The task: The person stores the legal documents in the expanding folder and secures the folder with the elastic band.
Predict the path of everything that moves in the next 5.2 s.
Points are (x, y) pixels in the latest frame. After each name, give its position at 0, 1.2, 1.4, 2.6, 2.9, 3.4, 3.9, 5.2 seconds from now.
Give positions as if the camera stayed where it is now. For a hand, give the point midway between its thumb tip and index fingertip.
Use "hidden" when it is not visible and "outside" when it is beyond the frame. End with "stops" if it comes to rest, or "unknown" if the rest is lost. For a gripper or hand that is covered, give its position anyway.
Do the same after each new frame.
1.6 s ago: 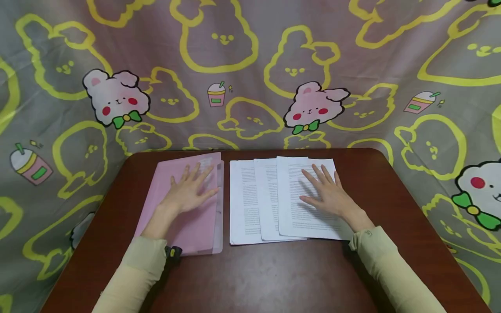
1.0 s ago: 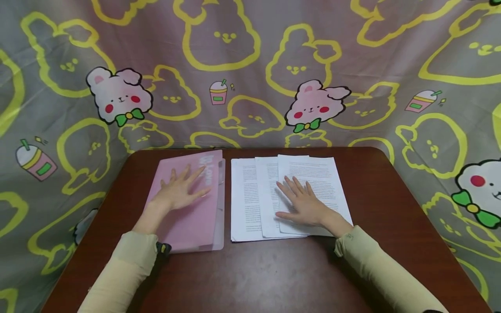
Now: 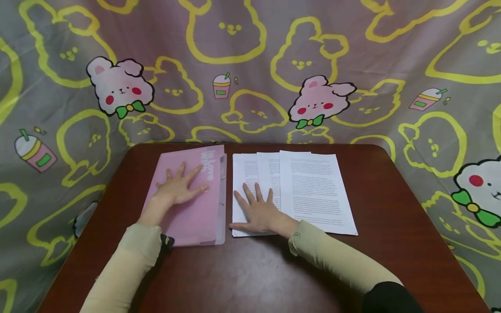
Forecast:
left hand: (204, 175) (213, 158) (212, 158) (214, 158) (212, 157) (209, 156) unknown

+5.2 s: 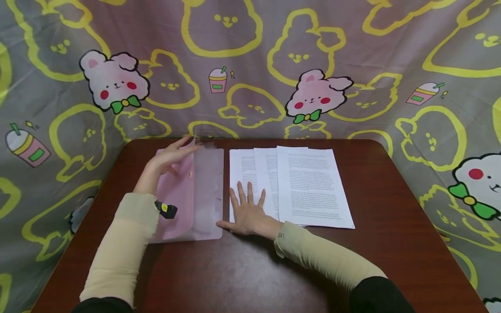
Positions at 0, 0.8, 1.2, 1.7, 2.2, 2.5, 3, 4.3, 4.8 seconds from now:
left hand: (192, 140) (191, 138) (187, 138) (178, 136) (167, 136) (160, 138) (159, 142) (158, 149) (160, 151)

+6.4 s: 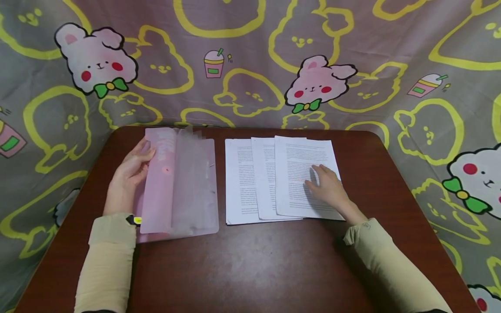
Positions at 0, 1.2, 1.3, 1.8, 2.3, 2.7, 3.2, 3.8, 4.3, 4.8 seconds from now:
printed white document: (308, 176) (308, 176) (308, 175) (307, 176) (303, 176) (301, 176) (299, 174) (298, 173) (293, 171) (281, 170)
right hand: (309, 173) (327, 173) (328, 172) (331, 177) (332, 177) (330, 174) (331, 174) (329, 175) (325, 171) (315, 166)

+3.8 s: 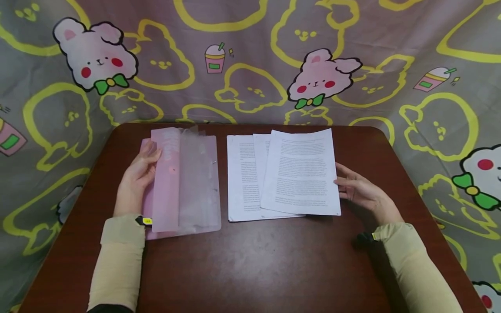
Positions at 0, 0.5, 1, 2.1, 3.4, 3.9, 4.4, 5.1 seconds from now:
printed white document: (301, 170) (296, 169) (284, 167) (249, 170) (233, 173) (228, 174) stops
right hand: (333, 172) (328, 168) (318, 163) (284, 161) (267, 163) (262, 164) stops

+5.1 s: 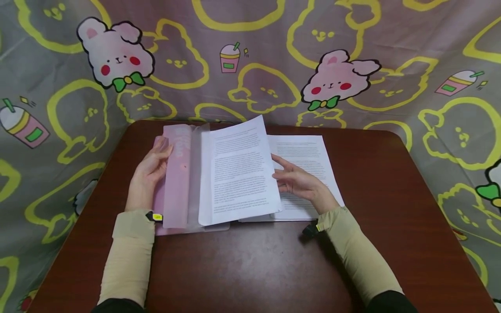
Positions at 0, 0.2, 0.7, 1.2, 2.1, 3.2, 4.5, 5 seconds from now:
printed white document: (237, 173) (236, 173) (237, 172) (236, 172) (229, 173) (222, 174) (214, 175) (213, 175)
right hand: (272, 165) (271, 165) (271, 164) (270, 164) (263, 169) (254, 171) (246, 172) (245, 174)

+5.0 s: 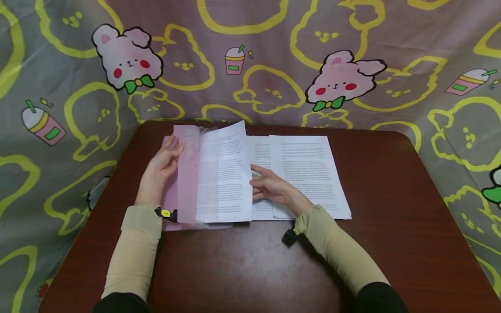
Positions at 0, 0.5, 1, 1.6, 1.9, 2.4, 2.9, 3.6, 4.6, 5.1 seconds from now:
printed white document: (218, 174) (214, 174) (216, 175) (210, 175) (211, 175) (208, 176) (204, 177) (198, 178) stops
right hand: (249, 173) (244, 175) (244, 175) (239, 176) (240, 176) (237, 177) (231, 178) (221, 180) (219, 180) (224, 178)

